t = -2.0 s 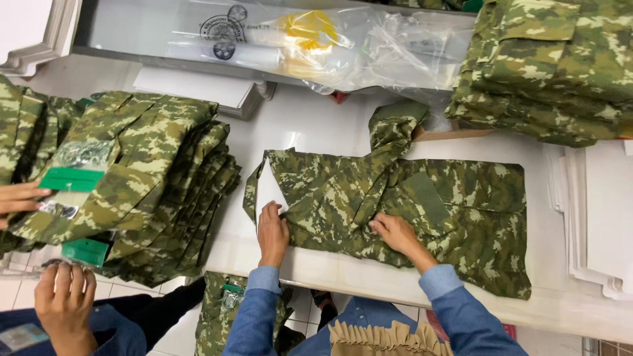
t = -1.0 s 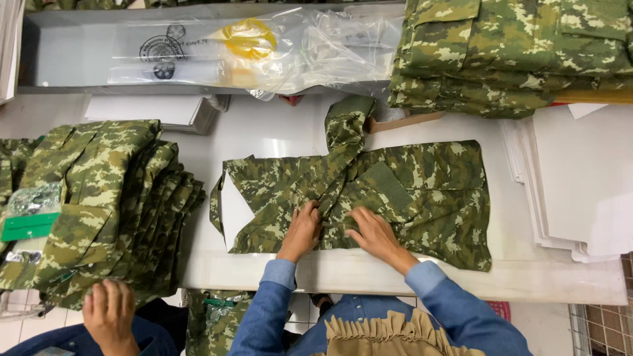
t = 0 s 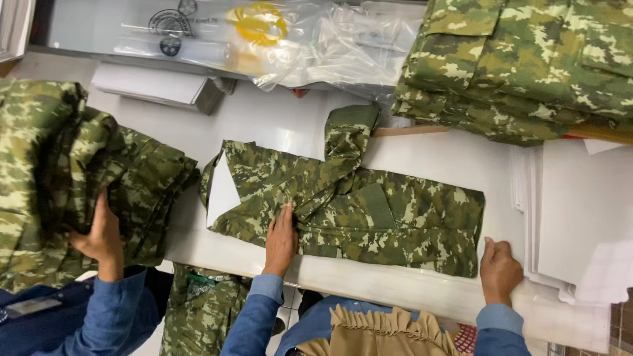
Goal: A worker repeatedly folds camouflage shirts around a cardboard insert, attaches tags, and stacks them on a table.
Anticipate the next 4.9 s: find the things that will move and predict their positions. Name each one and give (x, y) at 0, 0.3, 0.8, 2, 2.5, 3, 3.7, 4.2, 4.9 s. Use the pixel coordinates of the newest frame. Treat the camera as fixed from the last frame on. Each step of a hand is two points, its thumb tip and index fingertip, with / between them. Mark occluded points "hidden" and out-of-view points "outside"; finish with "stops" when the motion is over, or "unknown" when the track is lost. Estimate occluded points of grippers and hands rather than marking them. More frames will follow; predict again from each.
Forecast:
camouflage shirt with white cardboard insert: (341, 210) (345, 211) (322, 201) (332, 210) (334, 226) (334, 226) (328, 215) (309, 210) (304, 209)
left hand: (290, 237)/(290, 211) (295, 237)/(293, 210) (246, 222)/(235, 205) (252, 202)/(247, 202) (247, 212)/(242, 216) (247, 210)/(243, 214) (250, 210)/(246, 212) (245, 212)/(246, 209) (242, 213)/(246, 211)
right hand: (486, 241)/(492, 252) (402, 207)/(403, 205) (251, 191)/(260, 192) (264, 185)/(267, 182) (448, 157)/(445, 154) (434, 108)/(450, 96) (349, 167)/(349, 163) (249, 208)/(248, 209) (235, 202)/(235, 202)

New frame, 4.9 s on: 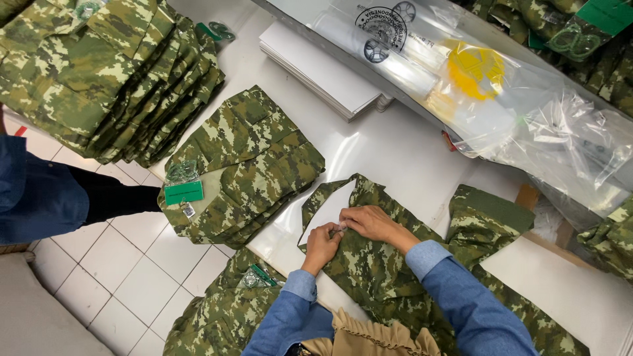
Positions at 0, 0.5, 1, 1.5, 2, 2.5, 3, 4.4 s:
camouflage shirt with white cardboard insert: (415, 272) (418, 273) (416, 274) (428, 282) (446, 297) (447, 295) (443, 297) (451, 294)
left hand: (340, 238)/(342, 236) (342, 238)/(342, 238) (327, 255)/(319, 244) (343, 274)/(355, 269) (397, 296)/(391, 247) (399, 287)/(401, 259) (395, 290)/(418, 280) (400, 292)/(418, 277)
right hand: (344, 228)/(342, 227) (354, 229)/(346, 233) (356, 213)/(353, 192) (489, 251)/(484, 231) (546, 296)/(550, 297) (544, 289)/(576, 303) (457, 323)/(459, 318) (539, 277)/(576, 284)

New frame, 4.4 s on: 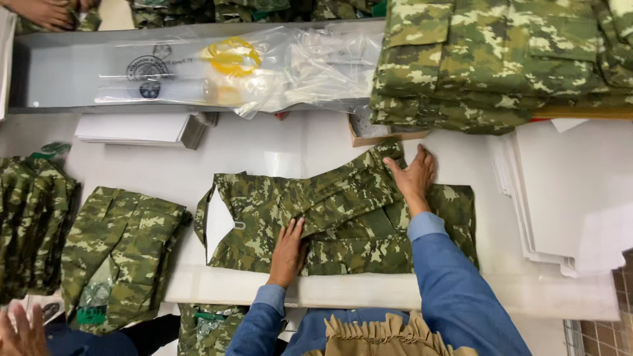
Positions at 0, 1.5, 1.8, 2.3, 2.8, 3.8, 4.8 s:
left hand: (309, 244)/(307, 224) (322, 239)/(310, 243) (321, 236)/(310, 230) (317, 237)/(302, 224) (318, 237)/(324, 221) (365, 258)/(360, 256) (369, 269)/(372, 250)
right hand: (390, 164)/(420, 151) (421, 216)/(435, 218) (407, 220)/(420, 206) (414, 234)/(428, 214) (348, 233)/(348, 214) (338, 215)/(336, 195) (380, 190)/(378, 180)

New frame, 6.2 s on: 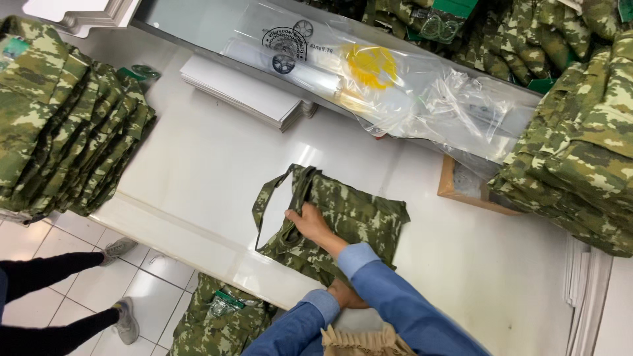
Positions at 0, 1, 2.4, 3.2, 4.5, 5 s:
camouflage shirt with white cardboard insert: (338, 229) (373, 252) (375, 249) (384, 258) stops
left hand: (379, 314)/(370, 288) (337, 243)/(325, 235) (367, 288)/(351, 251) (388, 257)/(385, 221) (373, 224)/(362, 222) (364, 207)/(363, 200)
right hand: (285, 211)/(305, 209) (413, 231)/(412, 226) (402, 230)/(401, 213) (431, 202)/(437, 207) (368, 239)/(388, 201) (386, 228)/(394, 227)

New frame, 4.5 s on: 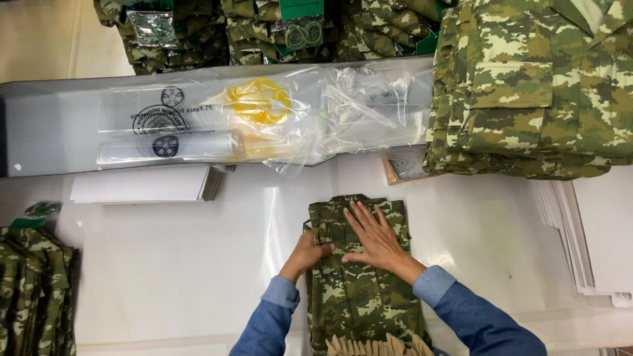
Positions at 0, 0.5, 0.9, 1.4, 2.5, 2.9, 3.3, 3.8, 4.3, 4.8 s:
small clear plastic clip: hidden hidden hidden hidden hidden hidden hidden (356, 193) (304, 228) (305, 228)
left hand: (340, 245)/(329, 249) (322, 237)/(319, 228) (316, 228)/(312, 236) (318, 229)/(314, 238) (314, 243)/(313, 239) (311, 239)/(305, 241) (307, 235)/(306, 236) stops
right hand: (341, 265)/(343, 218) (351, 250)/(360, 240) (365, 230)/(380, 233) (346, 233)/(358, 238) (323, 235)/(332, 233) (379, 191)/(376, 192) (392, 147)/(394, 150) (362, 196)/(359, 193) (305, 225)/(303, 224) (304, 230)/(304, 226)

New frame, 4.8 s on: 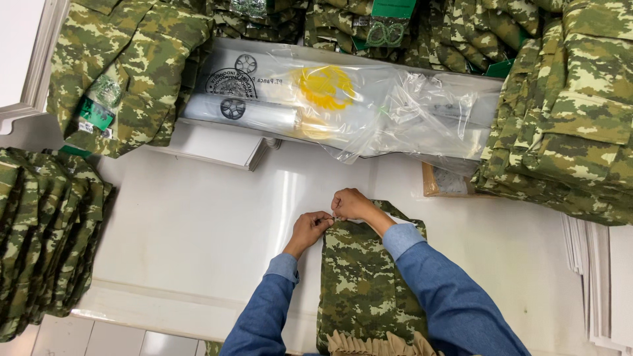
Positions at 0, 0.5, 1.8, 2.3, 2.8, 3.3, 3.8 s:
left hand: (334, 225)/(335, 224) (334, 225)/(334, 225) (339, 230)/(333, 229) (336, 219)/(333, 215) (358, 214)/(359, 215) (403, 240)/(399, 224) (400, 236)/(400, 225)
right hand: (333, 219)/(334, 216) (335, 219)/(333, 220) (342, 230)/(337, 229) (403, 221)/(398, 215) (368, 217)/(369, 202) (410, 235)/(412, 228) (411, 229)/(413, 229)

